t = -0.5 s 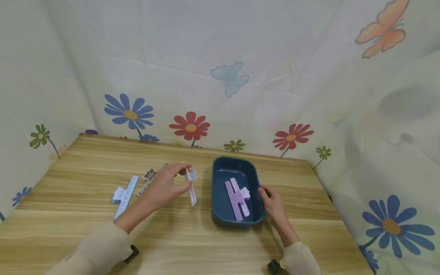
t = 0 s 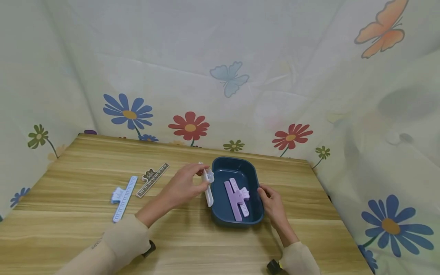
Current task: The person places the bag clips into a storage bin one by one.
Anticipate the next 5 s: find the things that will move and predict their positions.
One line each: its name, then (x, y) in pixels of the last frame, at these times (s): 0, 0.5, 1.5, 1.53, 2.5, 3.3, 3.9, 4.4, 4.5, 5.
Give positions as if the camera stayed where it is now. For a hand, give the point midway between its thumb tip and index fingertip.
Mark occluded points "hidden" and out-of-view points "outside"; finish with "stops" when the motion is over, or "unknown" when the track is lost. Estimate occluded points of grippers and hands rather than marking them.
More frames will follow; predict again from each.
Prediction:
white bag clip: (208, 185) (219, 188) (222, 191) (222, 191) (219, 196) stops
left hand: (205, 174) (217, 177) (223, 183) (222, 183) (220, 184) (202, 179) (182, 174) (163, 172) (158, 173) (136, 172)

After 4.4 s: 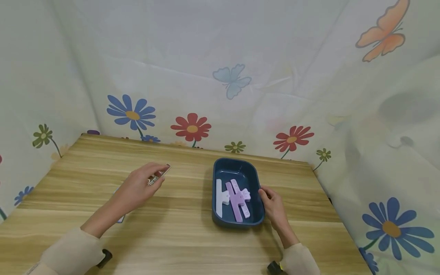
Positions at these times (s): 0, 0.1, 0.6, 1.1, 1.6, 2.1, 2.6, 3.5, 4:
left hand: (165, 172) (160, 173) (138, 171) (121, 171) (118, 176) (120, 186) (121, 190) stops

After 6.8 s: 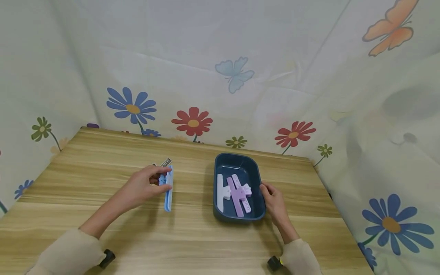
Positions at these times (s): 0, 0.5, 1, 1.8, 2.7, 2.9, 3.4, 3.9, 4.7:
light blue bag clip: (168, 187) (185, 187) (199, 186) (217, 185) (220, 191) stops
left hand: (169, 178) (186, 177) (200, 177) (220, 176) (226, 179) (226, 178) (222, 178) (207, 171) (184, 163)

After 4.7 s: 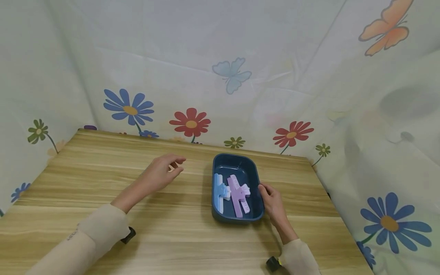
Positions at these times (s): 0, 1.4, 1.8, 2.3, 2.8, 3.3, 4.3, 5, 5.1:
left hand: (182, 164) (149, 161) (147, 164) (147, 169) (147, 168) (147, 169) (150, 167) (152, 170) (152, 170)

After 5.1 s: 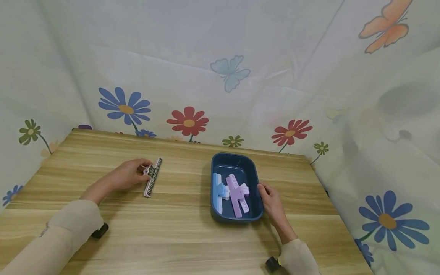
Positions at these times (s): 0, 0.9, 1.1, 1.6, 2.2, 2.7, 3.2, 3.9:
black and white patterned bag clip: (153, 176) (152, 173) (152, 173) (156, 173) (174, 176) (191, 177) (207, 178) (222, 180)
left hand: (150, 170) (153, 166) (153, 166) (158, 167) (175, 170) (194, 171) (209, 172) (223, 175)

